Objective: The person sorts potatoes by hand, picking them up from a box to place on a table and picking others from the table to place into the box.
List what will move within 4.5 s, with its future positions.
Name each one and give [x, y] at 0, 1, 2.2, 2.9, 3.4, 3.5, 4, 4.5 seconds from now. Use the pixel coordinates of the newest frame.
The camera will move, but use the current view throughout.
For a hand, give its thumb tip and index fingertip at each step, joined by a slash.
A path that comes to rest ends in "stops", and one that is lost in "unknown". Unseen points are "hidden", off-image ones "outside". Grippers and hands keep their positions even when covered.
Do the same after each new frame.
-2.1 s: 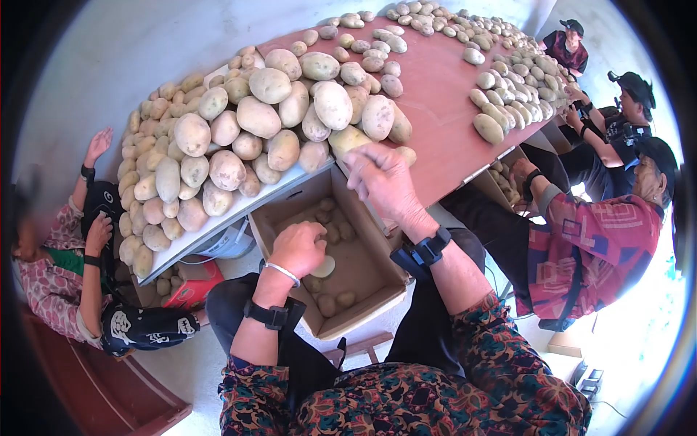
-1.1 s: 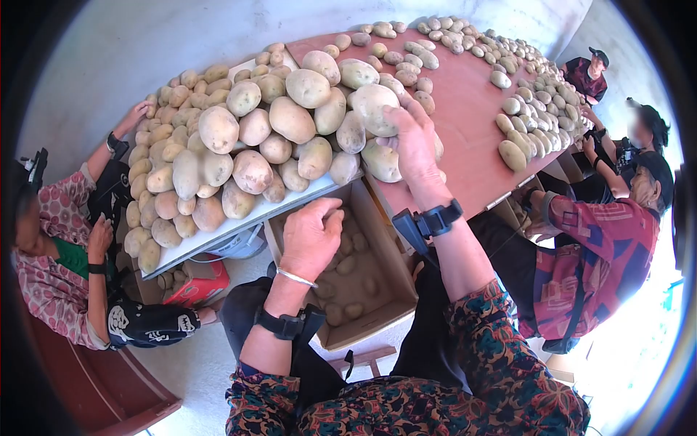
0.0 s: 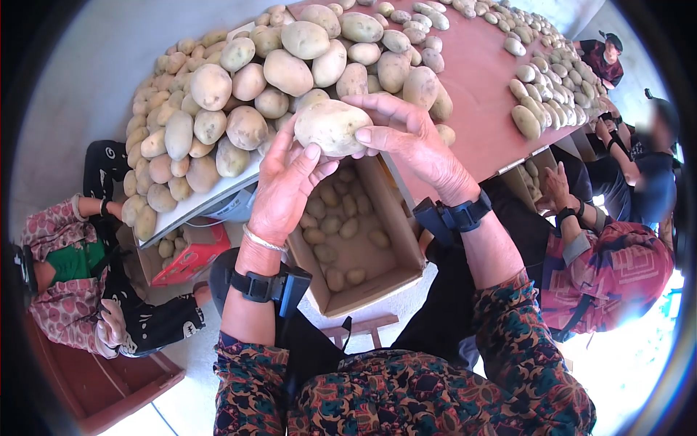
large pale potato: [332, 128] [337, 159] hidden hidden hidden hidden hidden hidden
pinkish blemished potato: [420, 87] [420, 87] [423, 89] [398, 103] [371, 129] [366, 129] [371, 133] [373, 134]
left hand: [310, 140]/[310, 116] [343, 187]/[329, 125] [361, 241]/[358, 230] [366, 156]/[383, 168] [345, 141]/[357, 124] [349, 146]/[344, 118] [368, 162]/[345, 114] [367, 160]/[345, 117]
right hand: [359, 129]/[345, 105] [355, 169]/[342, 132] [417, 85]/[440, 76] [410, 95]/[402, 73] [388, 141]/[371, 97] [388, 139]/[370, 93] [395, 141]/[378, 100] [394, 146]/[378, 106]

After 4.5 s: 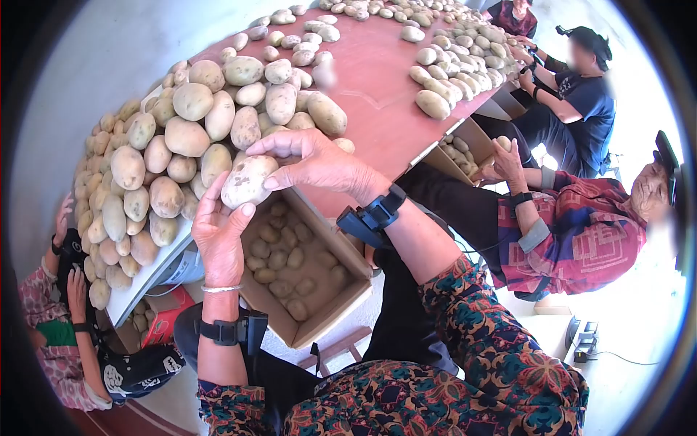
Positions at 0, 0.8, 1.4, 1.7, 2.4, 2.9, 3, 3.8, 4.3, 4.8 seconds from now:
pinkish blemished potato: [249, 181] [272, 214] [292, 248] [289, 264] hidden hidden hidden hidden hidden hidden
large dusty tan potato: [327, 113] [327, 113] [327, 113] [324, 114] [321, 100] [290, 109] [286, 126] [134, 192] [174, 216] [246, 218]
left hand: [253, 206]/[227, 172] [264, 222]/[254, 196] [290, 249]/[287, 230] [291, 264]/[289, 248] [271, 242]/[272, 231] [266, 237]/[265, 222] [268, 244]/[267, 228] [409, 349]/[417, 320] [388, 316]/[393, 301] [242, 268]/[242, 244]
right hand: [268, 187]/[247, 154] [350, 84]/[345, 82] [351, 87]/[349, 85] [331, 111]/[341, 98] [326, 95]/[332, 94] [312, 95]/[293, 94] [310, 108]/[289, 103] [141, 188]/[147, 168] [180, 229]/[181, 194] [254, 217]/[246, 198]

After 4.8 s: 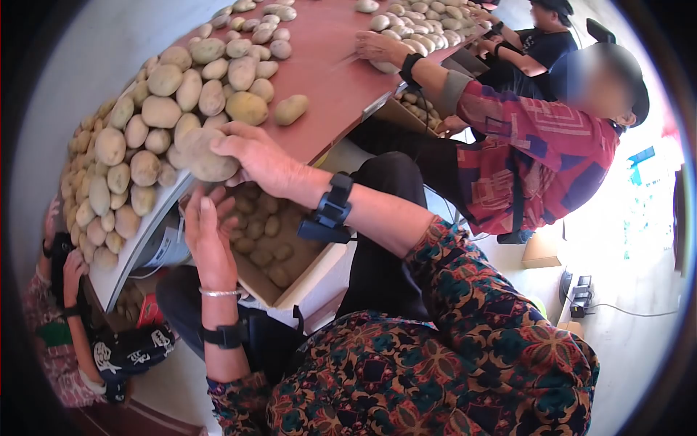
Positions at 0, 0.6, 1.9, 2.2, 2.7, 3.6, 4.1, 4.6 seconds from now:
large dusty tan potato: [209, 154] [198, 197] [210, 197] [239, 221] hidden hidden hidden hidden
small knobbly potato: [291, 109] [291, 109] [291, 109] [291, 109] [281, 112] [284, 173] hidden hidden
left hand: [206, 197]/[208, 185] [174, 201]/[190, 182] [193, 198]/[201, 182] [237, 219]/[231, 210] [233, 209]/[230, 203] [217, 208]/[218, 201] [169, 185]/[170, 179] [125, 202]/[128, 192]
right hand: [212, 141]/[208, 138] [213, 214]/[191, 174] [215, 208]/[218, 177] [253, 214]/[255, 191] [273, 132]/[274, 122] [265, 183]/[269, 159] [198, 169]/[200, 159] [102, 167]/[108, 130]

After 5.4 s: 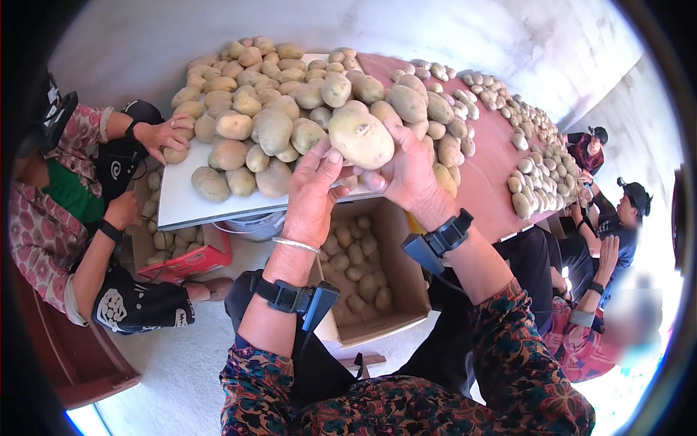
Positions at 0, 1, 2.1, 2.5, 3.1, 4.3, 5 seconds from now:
large round spotted potato: [360, 137] [378, 173] [377, 250] [350, 300] stops
long greyish potato: [273, 130] [273, 130] [273, 130] [273, 130] [275, 132] [364, 136] [371, 237]
left hand: [335, 152]/[336, 141] [367, 189]/[363, 144] [343, 189]/[348, 170] [329, 181]/[330, 167] [312, 184]/[311, 170] [312, 171]/[313, 161] [316, 179]/[315, 172]
right hand: [392, 116]/[362, 127] [388, 199]/[403, 139] [382, 260]/[387, 239] [382, 235]/[382, 235] [292, 143]/[304, 121] [388, 128]/[360, 129] [376, 221]/[380, 225]

